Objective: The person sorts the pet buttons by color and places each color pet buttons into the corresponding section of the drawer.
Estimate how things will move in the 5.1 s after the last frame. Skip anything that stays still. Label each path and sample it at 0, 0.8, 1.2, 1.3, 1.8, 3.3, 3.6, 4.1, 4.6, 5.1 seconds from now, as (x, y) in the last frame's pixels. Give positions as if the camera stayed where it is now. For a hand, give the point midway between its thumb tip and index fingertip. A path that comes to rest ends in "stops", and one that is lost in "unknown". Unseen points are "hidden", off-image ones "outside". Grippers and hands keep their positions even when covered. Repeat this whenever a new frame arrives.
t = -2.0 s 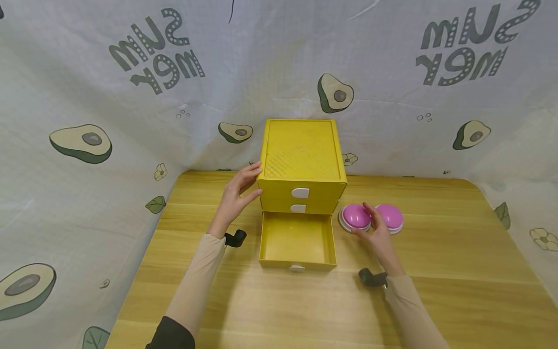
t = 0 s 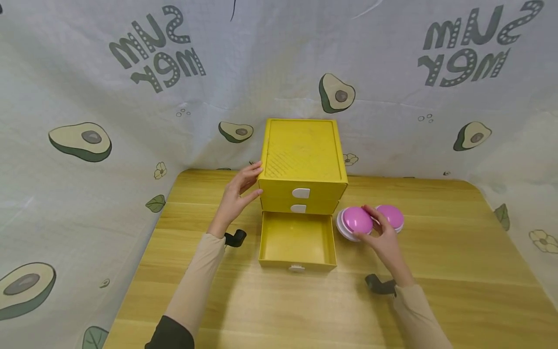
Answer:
pink pet button: (355, 223) (336, 233) (317, 231) (312, 232) (296, 233) hidden (279, 242) (279, 246) stops
right hand: (372, 220) (351, 230) (331, 229) (326, 229) (307, 232) unknown

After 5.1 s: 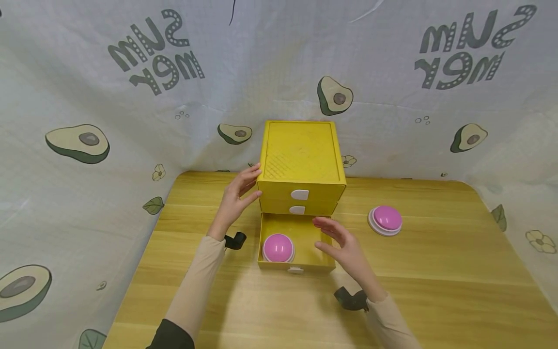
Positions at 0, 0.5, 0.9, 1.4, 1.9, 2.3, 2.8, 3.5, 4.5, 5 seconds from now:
pink pet button: (385, 220) (385, 220) (385, 220) (385, 220) (385, 220) (385, 220) (385, 220) (386, 219) (377, 219) (359, 224)
right hand: (326, 233) (359, 229) (384, 226) (396, 221) (402, 219) (404, 219) (405, 217) (400, 216) (392, 218) (375, 224)

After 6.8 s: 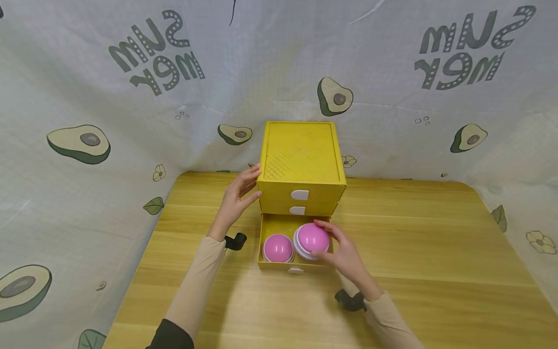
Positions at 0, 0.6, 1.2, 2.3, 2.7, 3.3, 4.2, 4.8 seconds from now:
yellow drawer with white handle: (296, 244) (296, 244) (296, 244) (296, 244) (296, 244) (296, 244) (296, 240) (295, 231)
right hand: (323, 239) (323, 243) (325, 241) (324, 272) (318, 284) (310, 286) (311, 273) (308, 251)

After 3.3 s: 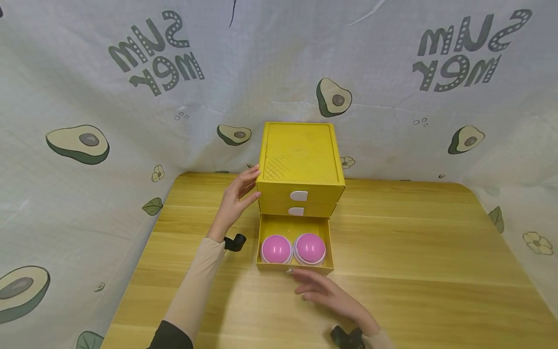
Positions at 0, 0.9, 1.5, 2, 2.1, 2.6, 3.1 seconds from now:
yellow drawer with white handle: (295, 245) (295, 241) (294, 231) (294, 227) (294, 226) (294, 223) hidden
right hand: (309, 286) (309, 273) (307, 251) (306, 242) (306, 240) (305, 234) unknown

